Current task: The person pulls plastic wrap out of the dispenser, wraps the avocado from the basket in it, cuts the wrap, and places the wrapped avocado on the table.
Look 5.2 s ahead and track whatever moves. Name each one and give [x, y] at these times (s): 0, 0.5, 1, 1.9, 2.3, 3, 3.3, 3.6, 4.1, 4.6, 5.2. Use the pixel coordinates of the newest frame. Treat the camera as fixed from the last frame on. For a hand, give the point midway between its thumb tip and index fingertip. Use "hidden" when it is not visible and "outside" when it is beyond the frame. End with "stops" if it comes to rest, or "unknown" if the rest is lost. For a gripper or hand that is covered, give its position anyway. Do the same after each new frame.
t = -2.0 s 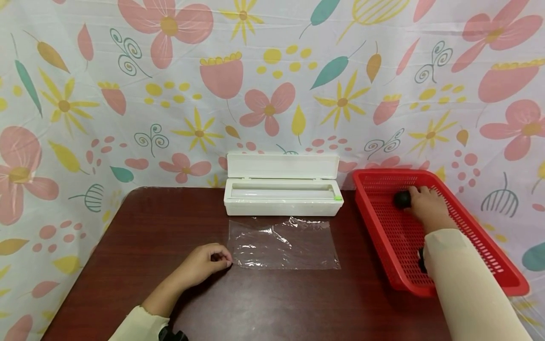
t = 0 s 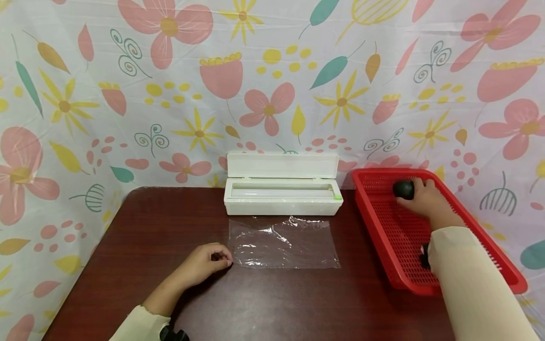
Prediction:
dark green avocado: [404, 189] [405, 184] [406, 181] [391, 177] [386, 178] [376, 179] [372, 180] [368, 181] [358, 184] [347, 191] [335, 199]
right hand: [414, 191] [413, 183] [413, 181] [397, 176] [392, 177] [382, 180] [378, 181] [374, 182] [364, 186] [353, 191] [340, 198]

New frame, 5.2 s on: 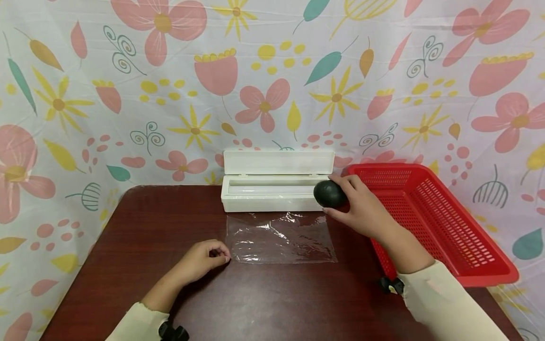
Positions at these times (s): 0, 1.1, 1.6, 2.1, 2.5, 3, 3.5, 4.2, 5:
dark green avocado: [330, 194] [312, 208] [304, 213] [298, 216] [290, 219] [283, 222] [279, 222] stops
right hand: [336, 194] [317, 208] [309, 213] [302, 216] [296, 218] [291, 222] [287, 222] stops

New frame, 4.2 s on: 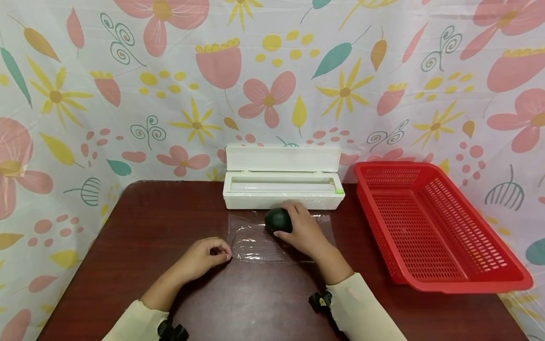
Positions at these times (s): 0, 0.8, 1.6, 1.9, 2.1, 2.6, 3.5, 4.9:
clear plastic wrap sheet: [277, 238] [277, 238] [279, 238] [279, 238] [280, 238] [279, 231] [279, 231] [276, 224]
left hand: [239, 258] [239, 257] [239, 256] [239, 255] [239, 253] [237, 247] [236, 246] [233, 228]
right hand: [287, 219] [288, 219] [291, 217] [293, 217] [297, 219] [308, 225] [322, 253] [323, 228]

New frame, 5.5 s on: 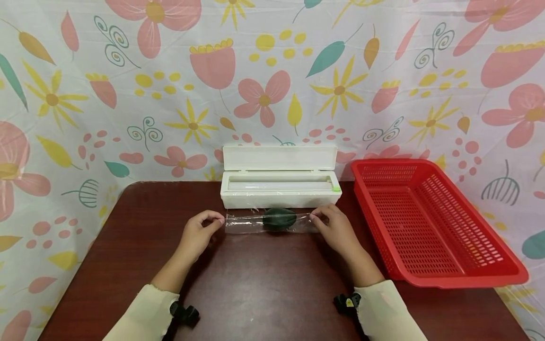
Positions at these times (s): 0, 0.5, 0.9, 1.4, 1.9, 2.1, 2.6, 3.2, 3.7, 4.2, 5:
clear plastic wrap sheet: [272, 222] [273, 221] [274, 221] [276, 220] [277, 220] [277, 220] [278, 218] [278, 216] [279, 215] stops
left hand: [232, 220] [233, 214] [268, 230] [288, 232] [287, 229] [288, 228] [289, 225] [285, 223] [284, 220] [285, 215] [284, 210]
right hand: [320, 218] [321, 217] [320, 217] [321, 216] [315, 208] [302, 214] [291, 224] [290, 222] [289, 218] [288, 214] [289, 212]

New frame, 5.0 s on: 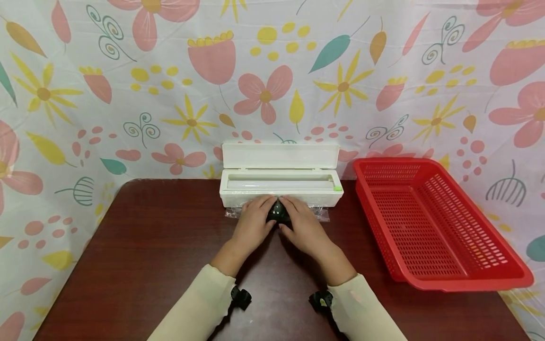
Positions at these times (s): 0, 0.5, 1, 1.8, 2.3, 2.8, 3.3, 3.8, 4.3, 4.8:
dark green avocado: [278, 211] [276, 210] [277, 207] [277, 203] [277, 200] [276, 197] [275, 192] [277, 188] stops
clear plastic wrap sheet: [278, 211] [276, 211] [278, 209] [278, 205] [278, 201] [277, 199] [276, 194] [277, 190] stops
left hand: [285, 209] [284, 207] [283, 203] [280, 194] [285, 200] [284, 199] [282, 194] [282, 190] [282, 186] [279, 185]
right hand: [289, 211] [290, 208] [292, 206] [288, 202] [289, 197] [288, 201] [289, 195] [291, 190] [293, 186] [294, 186]

